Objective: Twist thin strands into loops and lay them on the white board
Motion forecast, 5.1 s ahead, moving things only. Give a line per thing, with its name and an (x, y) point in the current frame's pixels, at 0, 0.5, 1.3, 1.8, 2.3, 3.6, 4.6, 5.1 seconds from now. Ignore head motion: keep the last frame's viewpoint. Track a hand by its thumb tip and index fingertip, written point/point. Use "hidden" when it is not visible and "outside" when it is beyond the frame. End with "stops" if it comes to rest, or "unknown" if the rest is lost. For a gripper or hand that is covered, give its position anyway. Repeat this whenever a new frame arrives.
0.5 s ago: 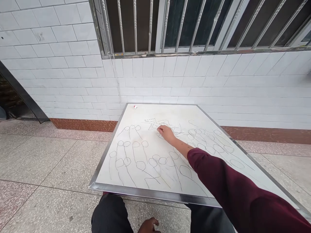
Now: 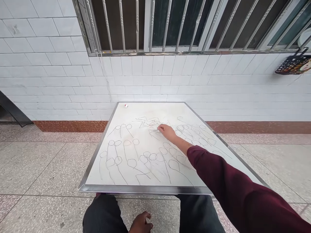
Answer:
thin dark wire strand: hidden hidden hidden (165, 127) (166, 134) (148, 215) outside outside
left hand: (152, 227)/(151, 219) (152, 222)/(151, 219) (152, 224)/(150, 220) outside/(154, 226) outside (148, 207)/(142, 190) (160, 232)/outside outside
right hand: (159, 127)/(159, 130) (156, 138)/(157, 137) (161, 131)/(160, 132) (168, 129)/(166, 128) (169, 137)/(167, 136) (155, 226)/(151, 221) (156, 220)/(151, 220) (156, 208)/(150, 209)

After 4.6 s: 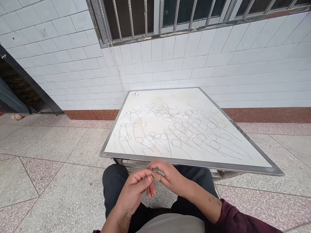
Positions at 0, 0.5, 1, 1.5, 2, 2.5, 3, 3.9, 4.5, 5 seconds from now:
thin dark wire strand: (150, 178) (151, 183) (147, 175) (144, 174) (145, 175) (148, 173) (150, 160) (154, 180) (149, 177) (148, 176)
left hand: (153, 175)/(158, 178) (152, 179)/(157, 178) (144, 171)/(144, 161) (142, 173)/(143, 164) (142, 176)/(147, 163) (144, 178)/(153, 166) (141, 170)/(144, 162) (157, 183)/(164, 192) (149, 177)/(155, 175) (149, 176)/(154, 176)
right hand: (153, 172)/(149, 171) (154, 165)/(149, 167) (147, 176)/(146, 180) (149, 174)/(144, 174) (149, 179)/(146, 182) (152, 174)/(150, 180) (165, 156)/(158, 153) (151, 171)/(151, 180) (153, 171)/(151, 172) (152, 173)/(152, 171)

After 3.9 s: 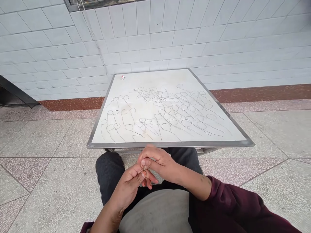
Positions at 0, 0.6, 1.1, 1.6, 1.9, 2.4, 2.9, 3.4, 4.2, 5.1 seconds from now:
thin dark wire strand: (144, 168) (139, 165) (138, 165) (140, 167) (130, 164) (133, 166) (133, 178) (129, 174) (122, 174) (137, 161)
left hand: (147, 170)/(154, 178) (139, 165)/(145, 162) (139, 164)/(144, 164) (142, 168)/(144, 168) (137, 166)/(141, 163) (135, 172)/(128, 150) (138, 176)/(128, 154) (140, 175)/(125, 150) (133, 167)/(122, 150) (135, 167)/(140, 151)
right hand: (141, 160)/(141, 168) (143, 159)/(141, 160) (142, 161)/(142, 158) (143, 163)/(142, 159) (143, 163)/(142, 160) (143, 161)/(141, 161) (144, 159)/(141, 161) (145, 158)/(136, 159) (143, 158)/(134, 152) (137, 163)/(139, 161)

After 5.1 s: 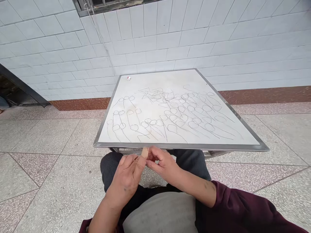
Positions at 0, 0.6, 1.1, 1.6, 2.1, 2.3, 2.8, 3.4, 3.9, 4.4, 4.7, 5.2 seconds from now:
left hand: (141, 166)/(147, 151) (141, 164)/(146, 156) (142, 159)/(127, 140) (140, 162)/(122, 145) (137, 160)/(121, 146) (137, 158)/(123, 144) (137, 155)/(129, 145) (134, 154)/(127, 146) (140, 156)/(131, 142) (143, 153)/(136, 142) (144, 155)/(139, 145) (148, 158)/(142, 147)
right hand: (143, 162)/(145, 160) (146, 155)/(147, 156) (148, 154)/(148, 153) (145, 159)/(145, 154) (145, 160)/(142, 163) (145, 159)/(140, 162) (146, 159)/(139, 160) (148, 162)/(139, 162) (141, 158)/(140, 156) (143, 156)/(139, 153) (144, 155)/(142, 155) (144, 155)/(145, 156)

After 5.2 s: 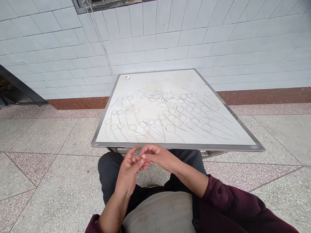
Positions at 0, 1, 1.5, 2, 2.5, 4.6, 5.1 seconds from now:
thin dark wire strand: (143, 159) (146, 158) (154, 146) (142, 168) (142, 165) (142, 111) (143, 111)
left hand: (145, 158)/(140, 147) (148, 165)/(142, 148) (149, 176)/(145, 161) (143, 166)/(138, 151) (142, 168)/(137, 153) unknown
right hand: (142, 156)/(142, 156) (146, 148)/(147, 149) (153, 140)/(154, 139) (141, 160)/(142, 159) (142, 157)/(139, 155) (144, 105)/(144, 105) (145, 132)/(143, 132)

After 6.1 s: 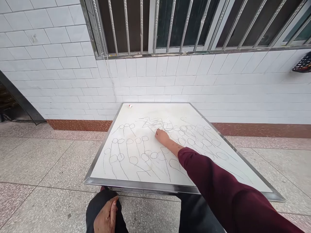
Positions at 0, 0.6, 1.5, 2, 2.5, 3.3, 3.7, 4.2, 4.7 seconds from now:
thin dark wire strand: (156, 133) (169, 148) (164, 215) (166, 210) (166, 202) (150, 202) (150, 205) (147, 203) (147, 199)
left hand: (115, 204)/(117, 199) (115, 194)/(119, 191) (157, 189)/(158, 188) (157, 200)/(154, 184) (172, 211)/(160, 184) (157, 212)/(139, 176) (159, 225)/(145, 180) (152, 206)/(139, 179) (151, 203)/(134, 176)
right hand: (154, 134)/(155, 133) (171, 146)/(169, 148) (167, 220)/(159, 217) (168, 193)/(160, 188) (169, 188)/(160, 182) (158, 201)/(155, 195) (158, 202)/(155, 198) (153, 209)/(152, 201) (152, 212)/(152, 213)

